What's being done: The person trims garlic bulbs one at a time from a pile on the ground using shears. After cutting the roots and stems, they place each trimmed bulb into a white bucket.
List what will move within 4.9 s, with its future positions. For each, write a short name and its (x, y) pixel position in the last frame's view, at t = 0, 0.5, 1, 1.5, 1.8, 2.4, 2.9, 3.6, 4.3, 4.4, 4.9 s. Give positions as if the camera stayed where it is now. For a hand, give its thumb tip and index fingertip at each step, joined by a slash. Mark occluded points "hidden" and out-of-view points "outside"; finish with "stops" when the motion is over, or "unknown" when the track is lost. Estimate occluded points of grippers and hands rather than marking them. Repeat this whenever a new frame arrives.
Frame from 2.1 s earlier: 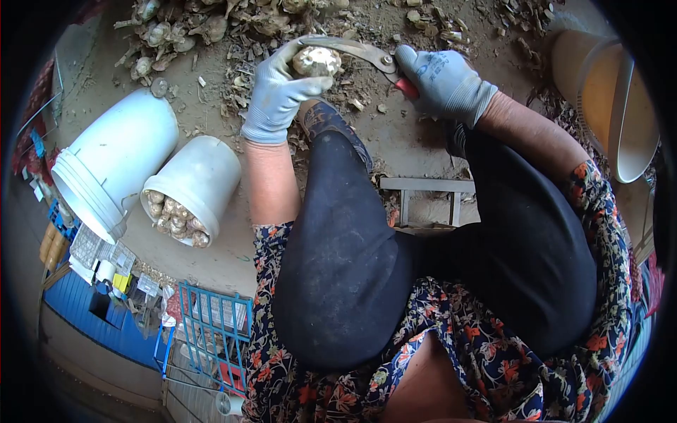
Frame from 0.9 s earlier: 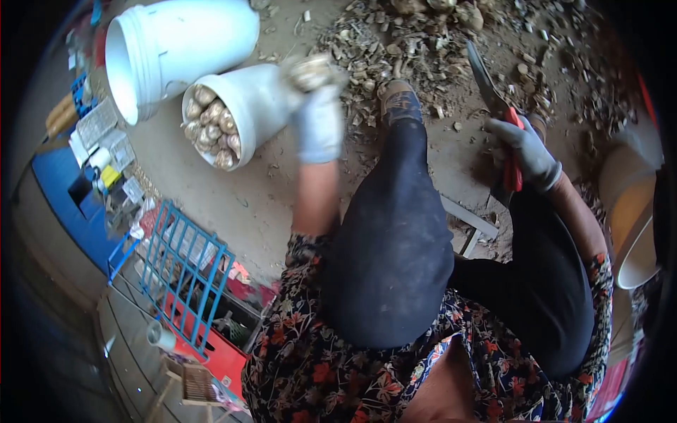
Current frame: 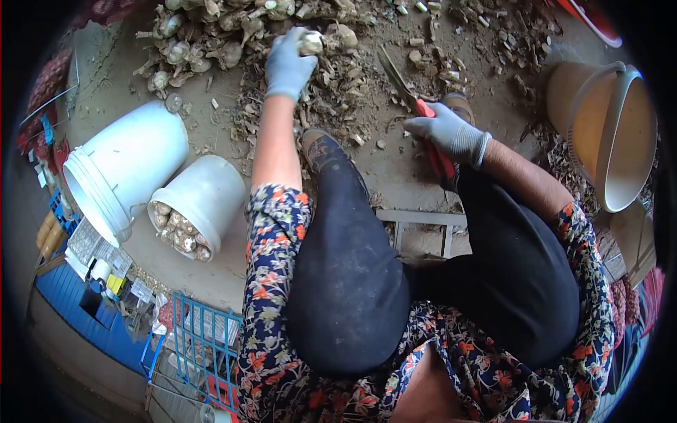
red-handled shears: (413, 99) (401, 107) (388, 123) (399, 130) (400, 141) (384, 111) (390, 121) (406, 116) (370, 81) stops
garlic bulb: (310, 43) (299, 76) (308, 97) (327, 114) (325, 111) (317, 115) (318, 120) hidden hidden hidden hidden
garlic bulb: (285, 54) (285, 54) (285, 54) (285, 54) (285, 54) (285, 54) (285, 54) (285, 54) (306, 77) (305, 79) (307, 88)
left hand: (312, 56)/(304, 33) (310, 92)/(296, 58) (310, 121)/(312, 73) (310, 132)/(334, 88) (330, 132)/(330, 88) (329, 133)/(314, 87) (336, 134)/(308, 91) (178, 138)/(177, 132) (326, 92)/(290, 62) (323, 96)/(288, 62) (321, 105)/(298, 68)
right hand: (404, 125)/(414, 131) (415, 130)/(416, 108) (408, 149)/(409, 128) (421, 138)/(420, 119) (417, 148)/(423, 132) (399, 124)/(400, 101) (397, 136)/(408, 124) (410, 136)/(422, 125) (382, 103)/(383, 76) (382, 98)/(381, 70) (383, 96)/(372, 61)

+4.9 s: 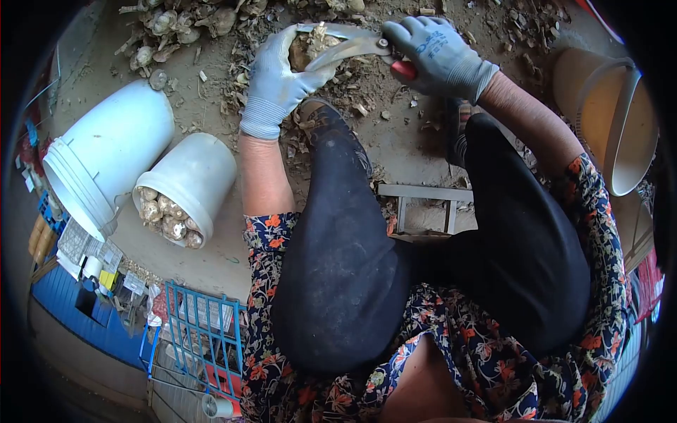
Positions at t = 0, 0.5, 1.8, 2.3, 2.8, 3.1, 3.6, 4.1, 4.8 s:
red-handled shears: (382, 44) (406, 60) (408, 73) (393, 80) (421, 85) (431, 81) (430, 74) (418, 57) (386, 54)
garlic bulb: (312, 51) (285, 45) (330, 78) (349, 94) (146, 239) hidden hidden hidden hidden
garlic bulb: (346, 1) (346, 1) (346, 1) (346, 1) (346, 1) (346, 1) (338, 9) (330, 20) (315, 31)
left hand: (328, 68)/(303, 29) (305, 65)/(297, 26) (324, 98)/(337, 61) (359, 114)/(358, 75) (162, 240)/(133, 241) (154, 175)/(133, 153) (354, 16)/(326, 1) (358, 44)/(312, 1) (349, 46)/(285, 12)
right hand: (397, 61)/(386, 24) (403, 89)/(413, 79) (416, 92)/(429, 80) (411, 99)/(415, 80) (427, 102)/(437, 94) (435, 94)/(443, 89) (440, 96)/(446, 88) (421, 77)/(436, 58) (393, 80)/(409, 53)

